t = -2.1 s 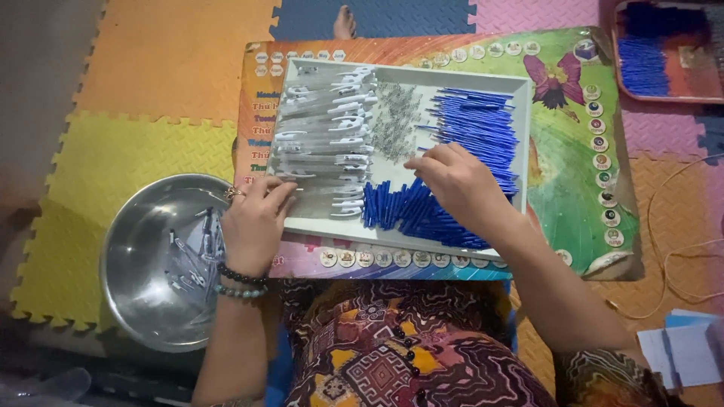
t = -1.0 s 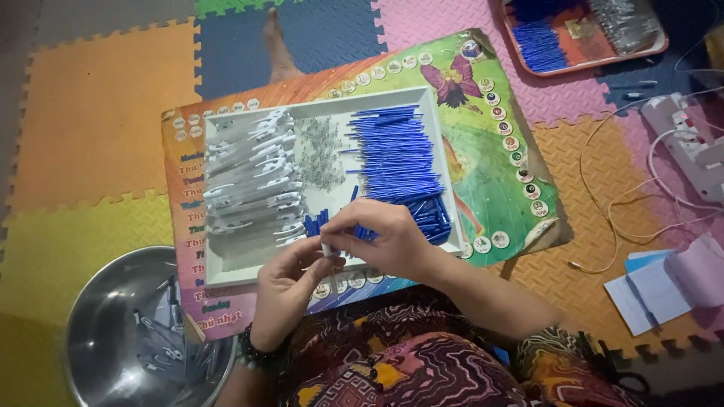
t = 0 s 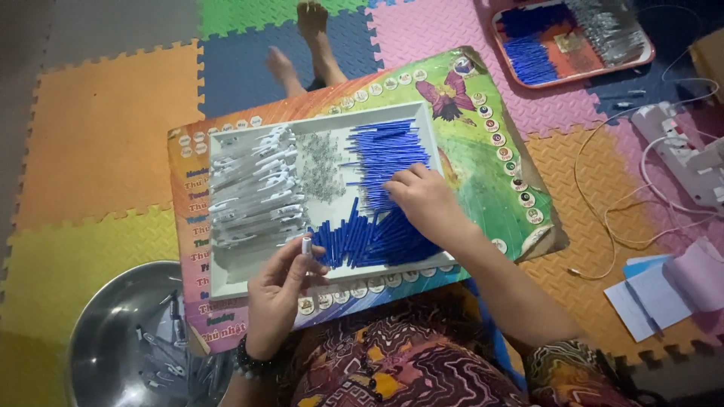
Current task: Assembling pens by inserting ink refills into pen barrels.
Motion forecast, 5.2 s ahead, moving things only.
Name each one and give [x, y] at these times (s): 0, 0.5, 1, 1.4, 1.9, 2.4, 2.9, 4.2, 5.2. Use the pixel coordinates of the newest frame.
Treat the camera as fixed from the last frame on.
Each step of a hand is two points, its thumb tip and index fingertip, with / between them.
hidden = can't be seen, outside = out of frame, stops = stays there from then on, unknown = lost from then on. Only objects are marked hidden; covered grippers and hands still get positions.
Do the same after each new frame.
clear pen barrel with white clip: [308, 251] [307, 246] [320, 240] [337, 245] [330, 249] [334, 253] [314, 252] [320, 249] [329, 253]
thin blue ink refill: hidden hidden [366, 184] [358, 195] [341, 213] [341, 213] hidden hidden hidden
short blue pen plunger: hidden hidden hidden hidden hidden hidden [349, 211] [319, 223] [336, 219]
left hand: [305, 258]/[314, 235] [302, 242]/[302, 216] [316, 243]/[317, 220] [333, 249]/[337, 225] [325, 257]/[331, 234] [330, 264]/[337, 241] [311, 261]/[310, 227] [313, 259]/[318, 232] [325, 267]/[331, 239]
right hand: [390, 191]/[385, 184] [390, 191]/[395, 191] [376, 192]/[372, 171] [361, 195]/[358, 162] [361, 196]/[348, 206] [343, 218]/[329, 235] [355, 197]/[358, 200] [337, 218]/[325, 216] [338, 215]/[335, 194]

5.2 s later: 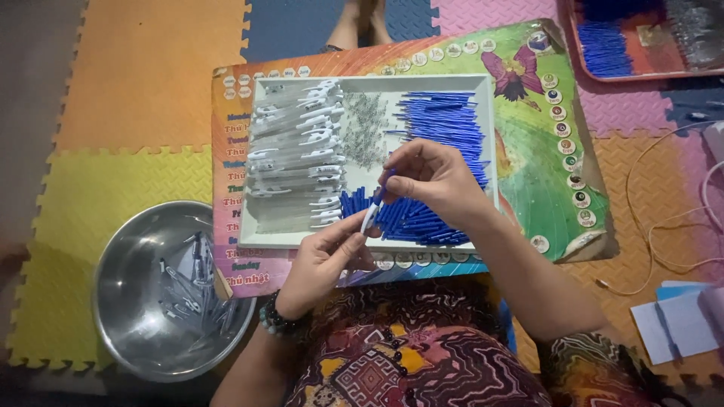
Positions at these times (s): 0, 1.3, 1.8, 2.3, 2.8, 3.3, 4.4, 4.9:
clear pen barrel with white clip: [366, 223] [352, 217] [175, 275] hidden hidden hidden hidden hidden
clear pen barrel with white clip: hidden hidden [300, 214] [300, 214] [308, 224] [357, 214] [354, 214] [360, 217]
thin blue ink refill: hidden hidden hidden hidden hidden hidden [437, 182] [399, 187]
left hand: [361, 236]/[371, 209] [345, 227]/[353, 201] [172, 282]/[172, 269] [251, 216]/[250, 203] [303, 231]/[303, 222] [351, 234]/[354, 215] [349, 234]/[352, 211] [352, 234]/[357, 215]
right hand: [384, 185]/[384, 163] [387, 178]/[378, 163] [432, 174]/[436, 173] [402, 163]/[410, 163] [401, 171]/[399, 167] [380, 185]/[382, 175] [456, 170]/[460, 165] [422, 175]/[420, 175]

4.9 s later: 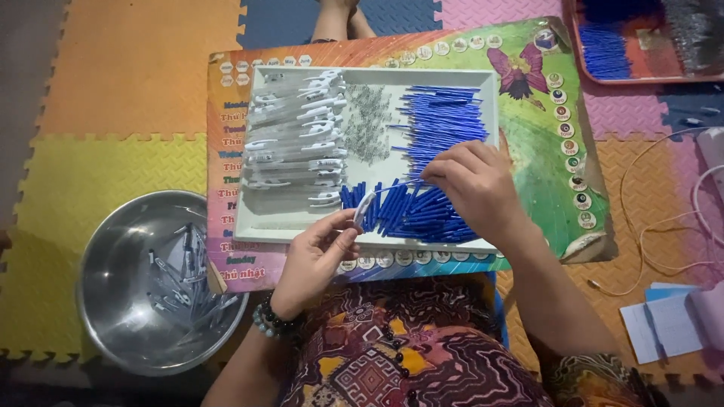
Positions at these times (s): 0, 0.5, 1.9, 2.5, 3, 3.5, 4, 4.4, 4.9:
right hand: [425, 173]/[423, 173] [403, 180]/[390, 189] [408, 183]/[400, 181] [409, 178]/[400, 177] [397, 193]/[396, 176] [395, 190]/[396, 180] [391, 197]/[384, 190] [385, 202]/[382, 197] [384, 201]/[383, 201]

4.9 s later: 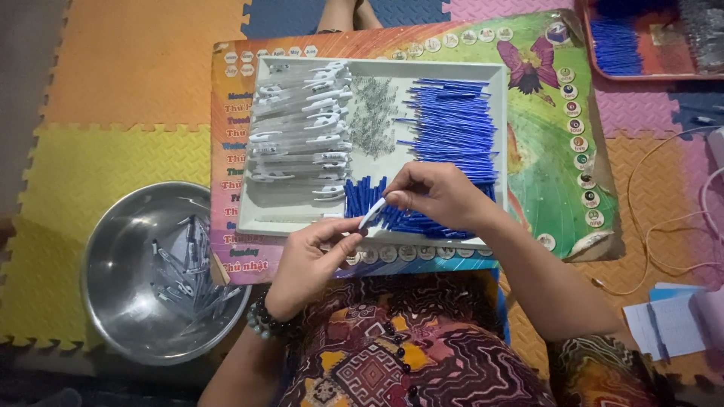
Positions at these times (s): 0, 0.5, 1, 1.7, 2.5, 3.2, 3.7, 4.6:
clear pen barrel with white clip: [371, 215] [243, 201] hidden hidden hidden hidden hidden hidden
clear pen barrel with white clip: [305, 217] [305, 217] [305, 217] [314, 221] [357, 208] [360, 209] [355, 204] [338, 203]
left hand: [359, 238]/[362, 218] [237, 229]/[242, 208] [194, 227]/[187, 211] [320, 219]/[323, 213] [351, 215]/[354, 202] [354, 217]/[357, 201] [351, 211]/[358, 190] [333, 203]/[335, 182]
right hand: [390, 196]/[389, 196] [412, 138]/[409, 135] [382, 152]/[392, 147] [370, 165]/[369, 155] [366, 190]/[369, 179] [453, 147]/[454, 146] [464, 154]/[469, 152] [466, 142]/[465, 138]

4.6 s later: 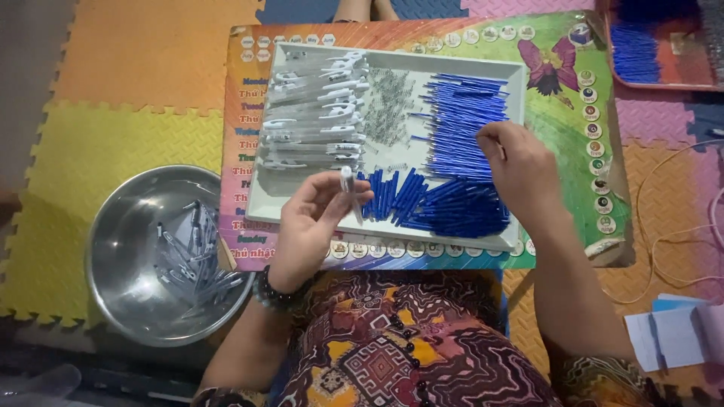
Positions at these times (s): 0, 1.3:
clear pen barrel with white clip: [351, 192] [386, 240]
thin blue ink refill: [447, 139] [408, 193]
left hand: [345, 193]/[348, 172] [351, 225]/[361, 213]
right hand: [481, 140]/[480, 136] [422, 165]/[420, 156]

